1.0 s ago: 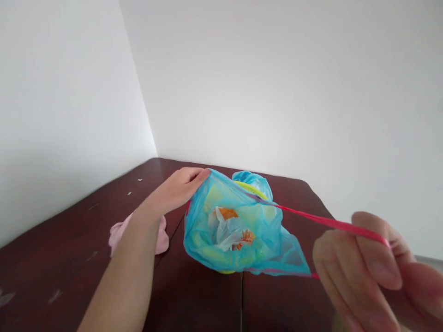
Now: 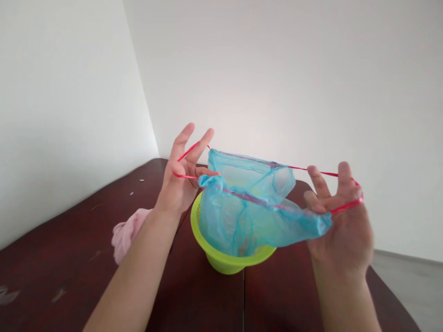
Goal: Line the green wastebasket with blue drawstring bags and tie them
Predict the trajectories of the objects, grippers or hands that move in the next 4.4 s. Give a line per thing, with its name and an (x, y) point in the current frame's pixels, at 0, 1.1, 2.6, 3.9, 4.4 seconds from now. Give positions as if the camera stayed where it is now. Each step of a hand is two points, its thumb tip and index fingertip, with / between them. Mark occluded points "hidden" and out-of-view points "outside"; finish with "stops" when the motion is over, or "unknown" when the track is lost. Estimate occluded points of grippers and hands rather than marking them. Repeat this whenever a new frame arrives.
blue drawstring bag with trash: (248, 210) (248, 210) (255, 220) (254, 262) (255, 258)
left hand: (183, 150)/(194, 124) (169, 132)/(199, 167) (219, 165)/(232, 153) (271, 230)/(261, 245) (257, 202)/(244, 242)
right hand: (351, 185)/(343, 165) (385, 192)/(358, 190) (323, 191)/(366, 161) (254, 240)/(241, 214) (260, 222)/(261, 203)

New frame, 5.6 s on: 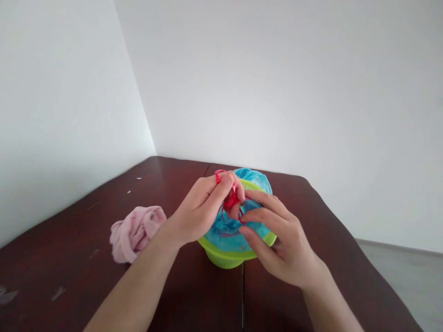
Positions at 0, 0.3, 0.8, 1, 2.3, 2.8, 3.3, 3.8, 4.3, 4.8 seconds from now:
blue drawstring bag with trash: (234, 231) (240, 239) (260, 244) (260, 213) (248, 215) (241, 210) (242, 220) (250, 215) (314, 174) (303, 191)
left hand: (235, 175)/(242, 200) (236, 188)/(258, 187) (268, 225)/(296, 251) (268, 258)/(266, 283) (237, 213)/(266, 203) (246, 210)/(242, 173) (236, 203)/(235, 210) (245, 197)/(241, 188) (227, 192)/(224, 194) (225, 206)/(224, 197)
right hand: (244, 228)/(242, 225) (262, 206)/(252, 205) (274, 200)/(275, 213) (283, 182)/(286, 196) (252, 208)/(246, 195) (253, 214)/(252, 197) (237, 225)/(252, 176) (263, 195)/(265, 202) (350, 188)/(370, 180) unknown

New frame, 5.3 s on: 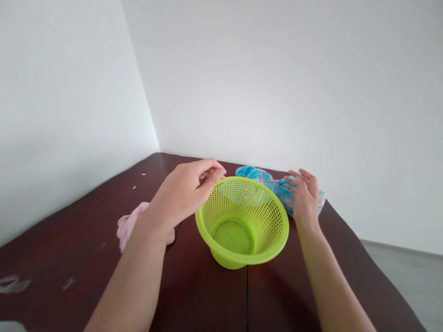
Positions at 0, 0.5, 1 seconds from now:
right hand: (294, 176)/(298, 172) (262, 193)/(259, 203) (297, 208)/(287, 222)

